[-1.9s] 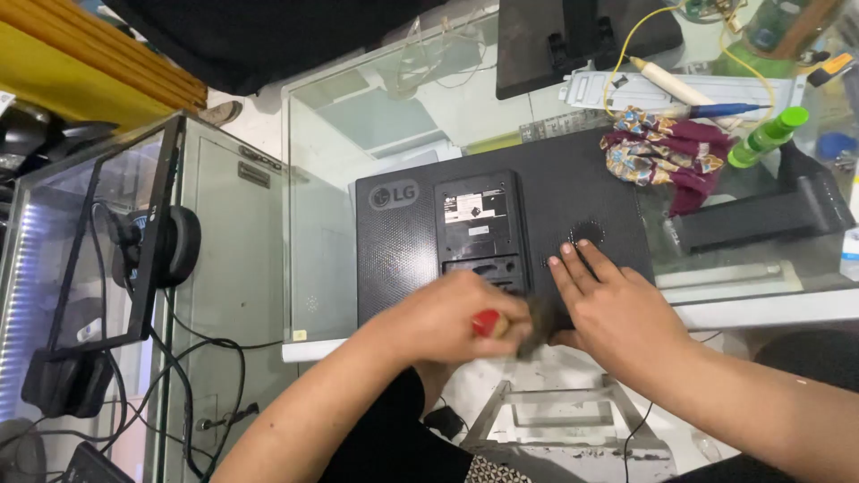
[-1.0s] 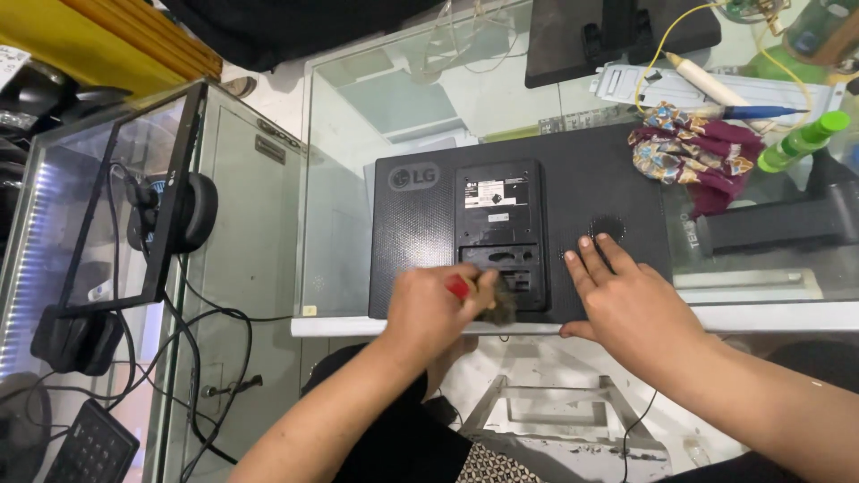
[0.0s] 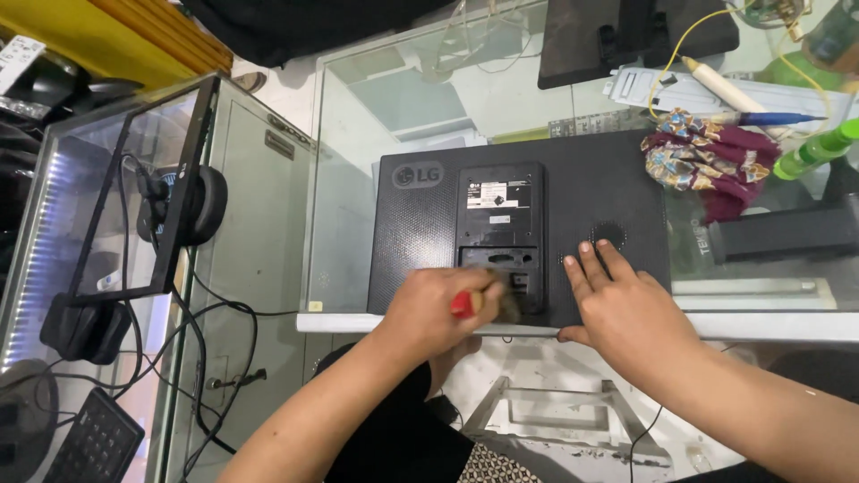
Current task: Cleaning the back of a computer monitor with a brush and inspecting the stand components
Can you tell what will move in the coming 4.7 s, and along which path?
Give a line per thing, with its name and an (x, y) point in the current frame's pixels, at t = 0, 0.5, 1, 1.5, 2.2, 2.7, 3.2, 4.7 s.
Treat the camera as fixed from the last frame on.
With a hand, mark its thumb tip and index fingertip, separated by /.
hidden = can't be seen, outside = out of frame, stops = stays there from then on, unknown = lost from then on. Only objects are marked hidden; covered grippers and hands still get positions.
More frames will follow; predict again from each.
wooden brush with red-tipped handle: (486, 301) (463, 216) (501, 242) (464, 229) (500, 193) (584, 182) (592, 193) (613, 305)
left hand: (501, 300)/(492, 293) (469, 195)/(466, 226) (528, 239)/(477, 251) (475, 212)/(458, 245) (509, 177)/(506, 184) (597, 185)/(596, 160) (609, 188)/(598, 185) (644, 301)/(622, 304)
right hand: (565, 336)/(571, 265) (562, 340)/(573, 259) (562, 340)/(572, 260) (562, 339)/(570, 260) (589, 345)/(564, 304) (686, 191)/(691, 148) (643, 330)/(656, 198) (643, 330)/(654, 200)

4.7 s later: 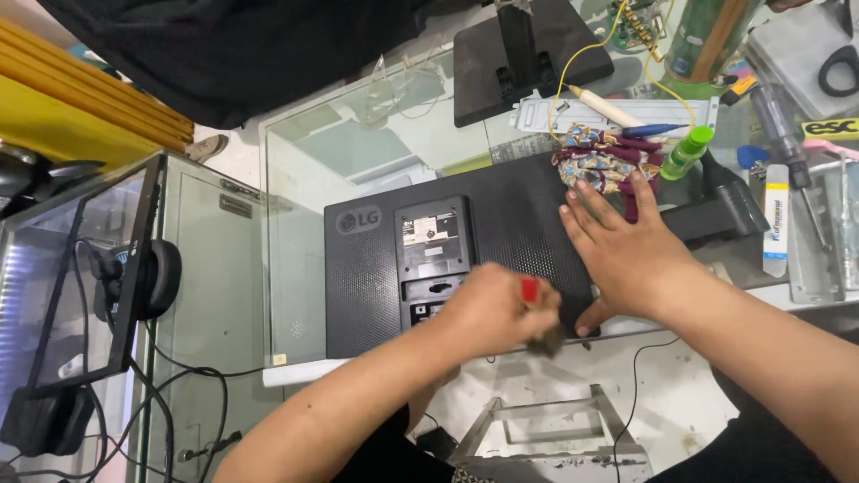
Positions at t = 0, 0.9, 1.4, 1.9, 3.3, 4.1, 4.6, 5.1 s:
wooden brush with red-tipped handle: (538, 315) (504, 295) (526, 297) (530, 172) (498, 238) (531, 155) (508, 148) (387, 149)
left hand: (561, 308)/(547, 313) (515, 293)/(509, 295) (540, 294)/(541, 295) (537, 162)/(539, 174) (509, 252)/(501, 246) (544, 141)/(547, 149) (533, 142)/(522, 148) (394, 161)/(392, 172)
right hand: (577, 333)/(566, 214) (598, 251)/(565, 219) (592, 222)/(565, 219) (591, 223)/(576, 224) (607, 231)/(571, 226) (610, 228)/(577, 225) (565, 267)/(573, 223) (544, 314)/(569, 247)

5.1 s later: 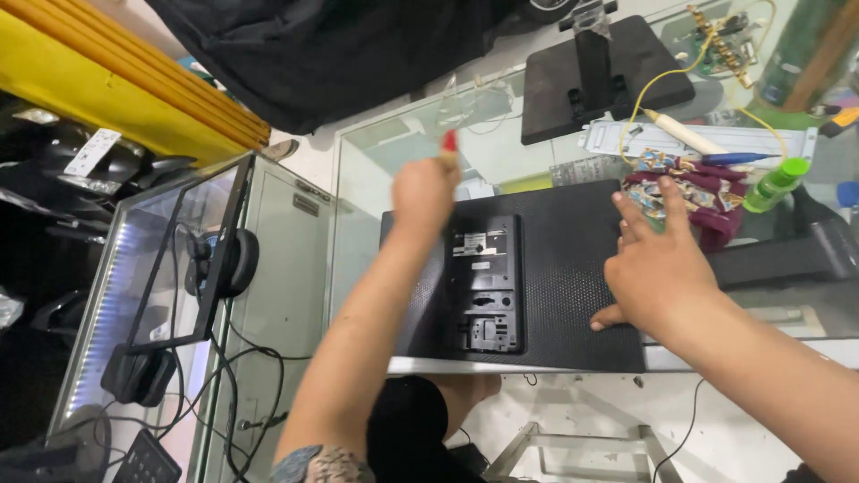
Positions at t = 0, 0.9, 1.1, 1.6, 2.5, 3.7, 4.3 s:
wooden brush with red-tipped handle: (448, 162) (527, 161) (504, 178) (386, 316) (507, 410) (477, 385) (530, 301)
left hand: (454, 174)/(450, 184) (532, 153)/(538, 179) (505, 161)/(510, 183) (384, 309)/(396, 318) (519, 402)/(526, 391) (489, 380)/(497, 377) (549, 309)/(537, 305)
right hand: (593, 333)/(624, 269) (598, 330)/(628, 243) (595, 329)/(631, 246) (594, 331)/(624, 245) stops

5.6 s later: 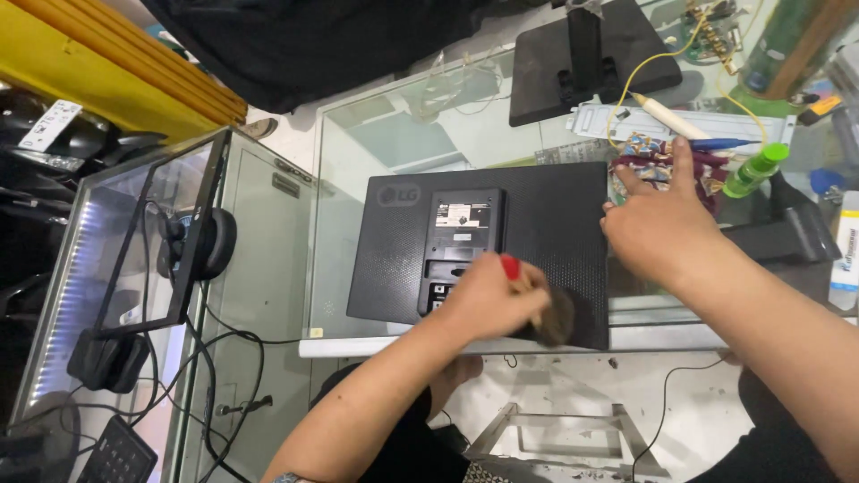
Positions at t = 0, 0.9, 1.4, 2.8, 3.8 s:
wooden brush with red-tipped handle: (536, 298) (438, 218) (469, 287) (384, 211) (372, 195)
black LG monitor: (482, 251) (479, 253) (476, 251) (471, 271) (470, 271)
left hand: (540, 299)/(547, 312) (437, 212)/(454, 220) (472, 288)/(481, 302) (380, 200)/(386, 233) (366, 177)/(381, 200)
right hand: (633, 232)/(612, 225) (558, 333)/(555, 234) (556, 331)/(551, 233) (552, 340)/(542, 241) (559, 338)/(542, 242)

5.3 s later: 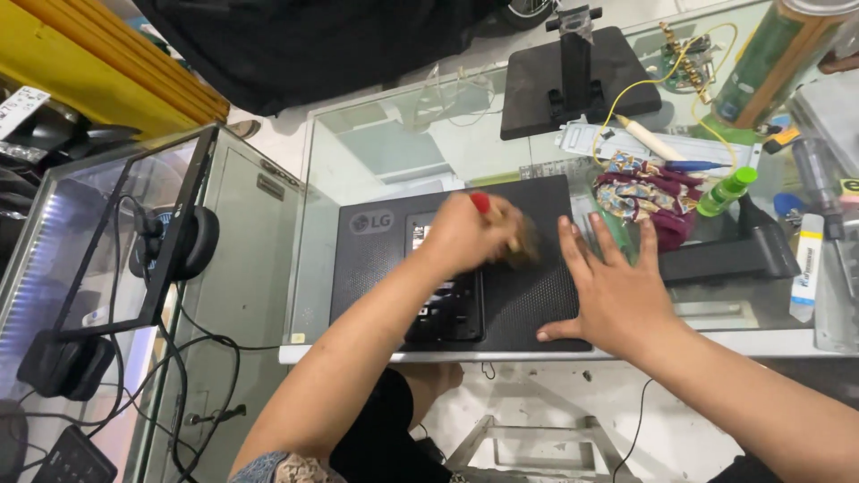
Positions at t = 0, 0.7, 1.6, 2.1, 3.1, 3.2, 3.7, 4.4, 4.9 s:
wooden brush with red-tipped handle: (503, 229) (495, 250) (515, 206) (527, 255) (342, 308) (335, 289) (342, 212) (510, 301) (345, 351)
left hand: (519, 228)/(520, 222) (509, 255)/(489, 260) (528, 200)/(523, 206) (528, 275)/(505, 273) (338, 296)/(336, 320) (324, 271)/(312, 308) (333, 196)/(333, 220) (519, 288)/(518, 316) (346, 340)/(340, 359)
right hand: (535, 340)/(562, 220) (547, 347)/(553, 230) (594, 311)/(564, 222) (570, 337)/(565, 238) (567, 338)/(566, 238) (568, 338)/(567, 238) (569, 337)/(564, 237) (567, 341)/(563, 239) (567, 344)/(565, 242)

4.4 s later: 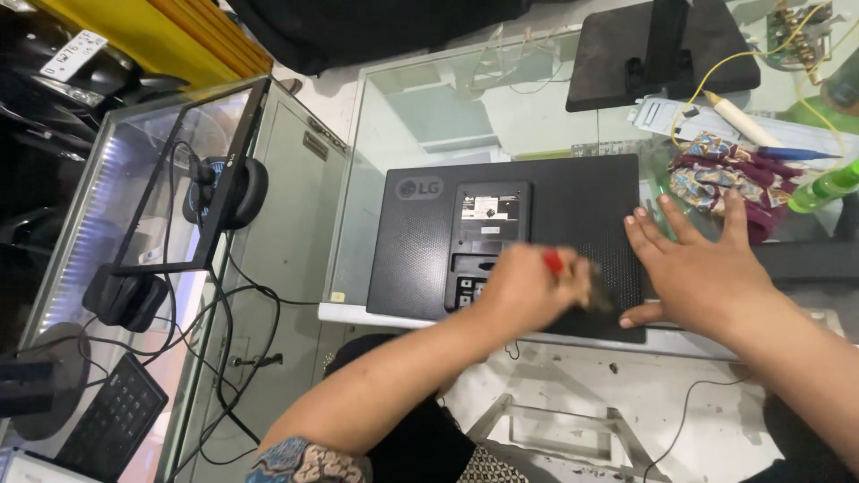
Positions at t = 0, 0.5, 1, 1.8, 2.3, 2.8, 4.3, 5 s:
wooden brush with red-tipped handle: (574, 278) (391, 309) (460, 206) (521, 193) (403, 257) (365, 271) (527, 298) (541, 287)
black LG monitor: (506, 244) (512, 247) (513, 247) (509, 246) (515, 254) (511, 258) (509, 204) (506, 201)
left hand: (586, 265)/(581, 295) (393, 298)/(385, 317) (459, 186)/(462, 210) (527, 181)/(532, 200) (401, 243)/(412, 255) (384, 281)/(382, 255) (533, 304)/(548, 298) (556, 291)/(560, 281)
right hand: (622, 327)/(632, 220) (621, 330)/(634, 224) (621, 328)/(633, 222) (619, 329)/(630, 222) (629, 332)/(633, 223) (612, 359)/(613, 247) (603, 318)/(598, 213) (597, 313)/(597, 212)

